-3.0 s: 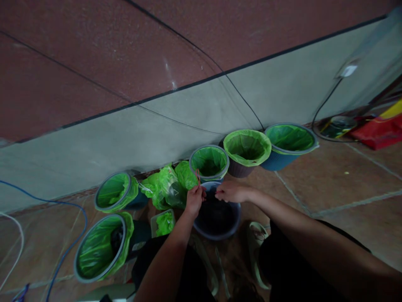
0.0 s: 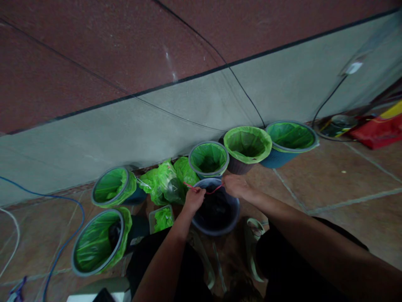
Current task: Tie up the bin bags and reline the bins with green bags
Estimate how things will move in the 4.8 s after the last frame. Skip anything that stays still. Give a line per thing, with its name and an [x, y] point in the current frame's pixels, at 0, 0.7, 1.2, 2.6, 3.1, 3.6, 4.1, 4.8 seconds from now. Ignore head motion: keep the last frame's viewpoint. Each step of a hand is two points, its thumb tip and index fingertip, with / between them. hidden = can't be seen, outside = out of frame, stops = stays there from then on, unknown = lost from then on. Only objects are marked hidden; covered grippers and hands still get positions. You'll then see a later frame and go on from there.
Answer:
left hand: [205, 191]/[205, 197] [214, 193]/[214, 195] [210, 190]/[211, 194] [205, 192]/[211, 184] [206, 189]/[211, 192] stops

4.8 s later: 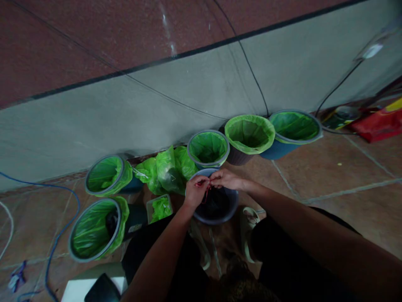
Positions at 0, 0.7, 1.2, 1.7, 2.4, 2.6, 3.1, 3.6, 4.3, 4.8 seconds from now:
left hand: [208, 182]/[211, 182] [210, 183]/[212, 183] [209, 183]/[210, 183] [209, 185]/[210, 186] [211, 185]/[211, 187] [211, 186]/[210, 187] [210, 183]/[209, 181] [210, 185]/[207, 179] [204, 178]/[205, 183] [212, 186]/[216, 192]
right hand: [211, 184]/[210, 187] [210, 184]/[211, 188] [213, 183]/[211, 187] [213, 180]/[211, 184] [227, 164]/[225, 165] unknown

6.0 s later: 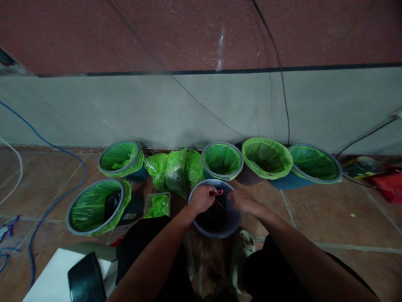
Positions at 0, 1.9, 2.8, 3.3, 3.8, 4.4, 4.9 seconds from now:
black bin bag with red drawstring: [214, 213] [217, 215] [172, 150] [175, 152] [173, 156] stops
left hand: [215, 195]/[220, 197] [215, 196]/[216, 198] [163, 156]/[155, 147] [180, 163]/[180, 157] [175, 162]/[175, 158] [161, 215]/[151, 212] [164, 207]/[149, 209]

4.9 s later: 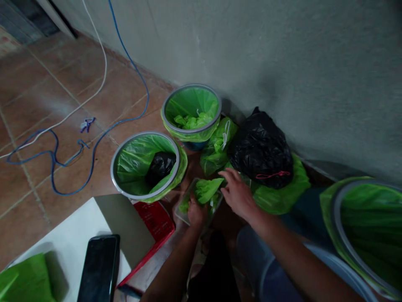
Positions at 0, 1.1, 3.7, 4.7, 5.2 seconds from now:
left hand: [208, 203]/[191, 191] [224, 198]/[219, 190] unknown

